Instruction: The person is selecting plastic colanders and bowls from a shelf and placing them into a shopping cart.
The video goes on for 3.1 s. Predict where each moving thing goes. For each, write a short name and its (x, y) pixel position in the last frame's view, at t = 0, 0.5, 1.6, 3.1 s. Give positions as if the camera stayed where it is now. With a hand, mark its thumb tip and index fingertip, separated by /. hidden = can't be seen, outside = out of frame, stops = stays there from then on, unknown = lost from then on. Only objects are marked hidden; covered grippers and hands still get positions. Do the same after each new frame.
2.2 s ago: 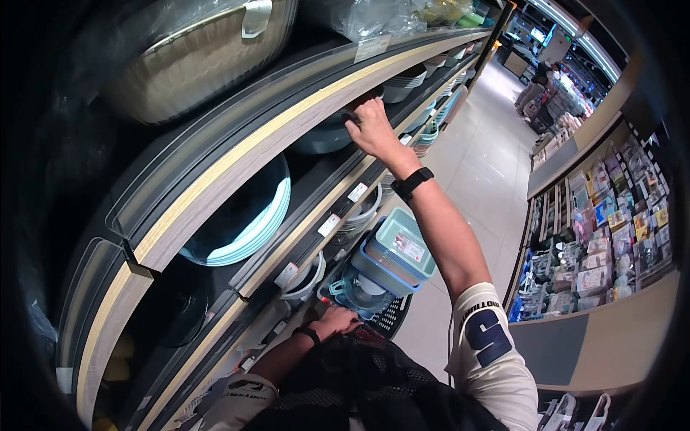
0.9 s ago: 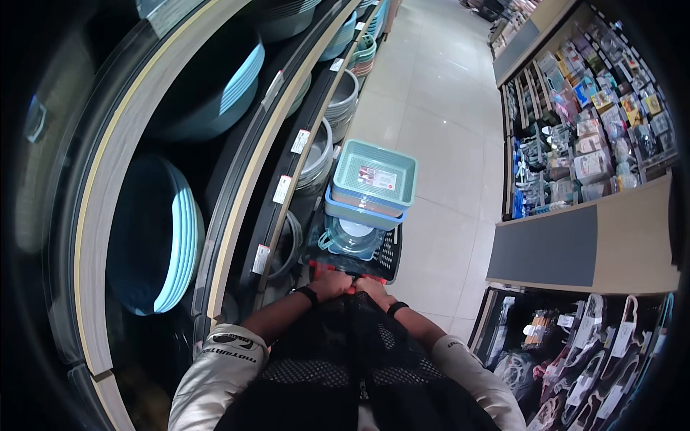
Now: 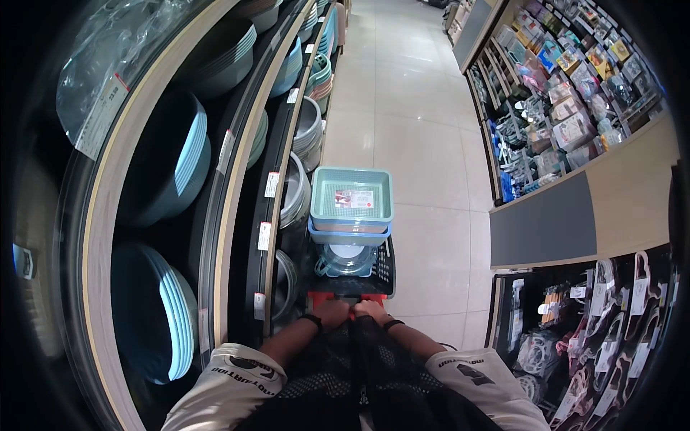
black shopping cart with red handle, loaded with plastic baskets: (350, 248) (350, 239) (349, 223) (362, 184)
left hand: (344, 313)/(341, 315) (345, 310)/(342, 310) (346, 296)/(342, 290) (348, 248)/(343, 241)
right hand: (355, 316)/(353, 311) (354, 311)/(354, 308) (354, 293)/(357, 289) (355, 243)/(355, 239)

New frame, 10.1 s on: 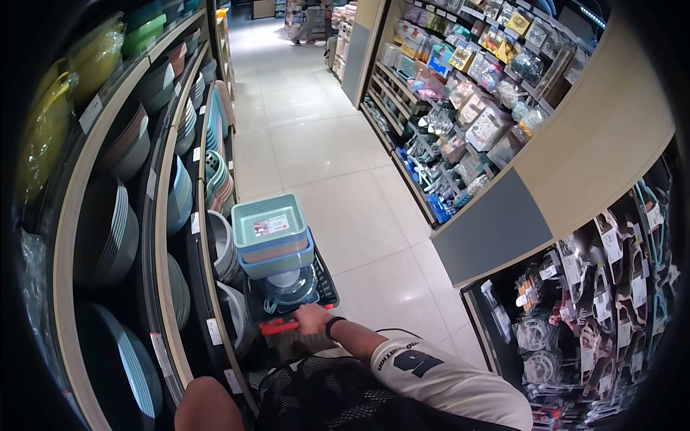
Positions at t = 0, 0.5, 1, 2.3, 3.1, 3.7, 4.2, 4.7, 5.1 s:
black shopping cart with red handle, loaded with plastic baskets: hidden hidden hidden (279, 274) (278, 274) (273, 263) (269, 248) (270, 229) (273, 217)

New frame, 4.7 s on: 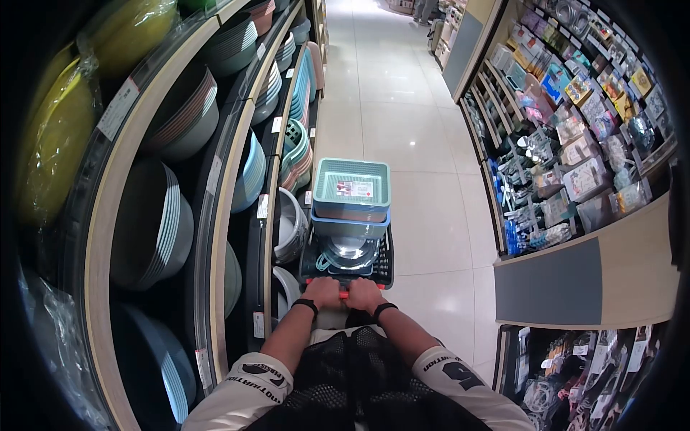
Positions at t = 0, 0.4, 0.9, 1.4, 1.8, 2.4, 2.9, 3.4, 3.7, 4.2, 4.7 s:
black shopping cart with red handle, loaded with plastic baskets: (347, 241) (353, 228) (357, 221) (358, 206) (356, 192) (352, 175) stops
left hand: (338, 299)/(332, 293) (339, 287)/(334, 282) (339, 277)/(334, 273) (342, 262)/(336, 257) (344, 245)/(339, 242) (348, 224)/(345, 222) (350, 218)/(346, 216) stops
right hand: (345, 299)/(352, 295) (346, 284)/(353, 281) (350, 275)/(353, 272) (350, 259)/(354, 255) (353, 243)/(357, 241) (355, 224)/(362, 222) (357, 219)/(365, 217) stops

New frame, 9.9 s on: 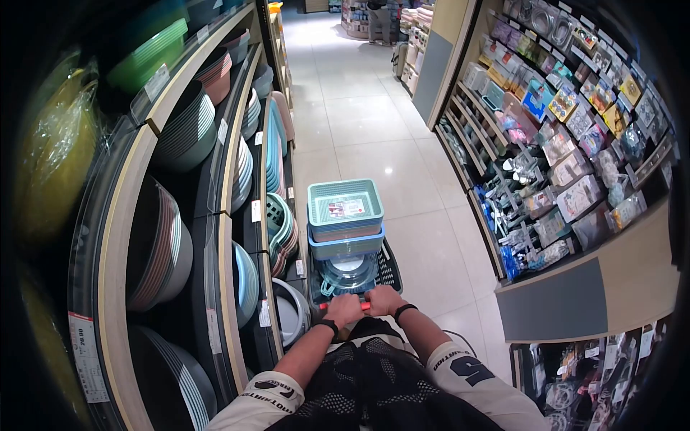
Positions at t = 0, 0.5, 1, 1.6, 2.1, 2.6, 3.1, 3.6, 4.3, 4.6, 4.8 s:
black shopping cart with red handle, loaded with plastic baskets: (351, 260) (351, 259) (350, 255) (348, 234) (347, 212) (348, 201) (348, 195) (342, 183) (337, 164) (335, 158) (334, 154)
left hand: (359, 311)/(354, 308) (358, 310)/(354, 307) (357, 304)/(353, 302) (356, 283)/(350, 281) (350, 259)/(344, 259) (348, 248)/(343, 248) (345, 239)/(341, 240) (341, 223)/(338, 224) (338, 201)/(335, 202) (337, 192)/(334, 194) (335, 187)/(334, 189)
right hand: (366, 311)/(372, 303) (365, 310)/(372, 303) (365, 305)/(372, 297) (362, 281)/(369, 275) (359, 258)/(363, 253) (358, 244)/(359, 242) (356, 236)/(357, 235) (350, 221)/(352, 219) (346, 198)/(349, 196) (346, 190)/(347, 189) (346, 187)/(348, 185)

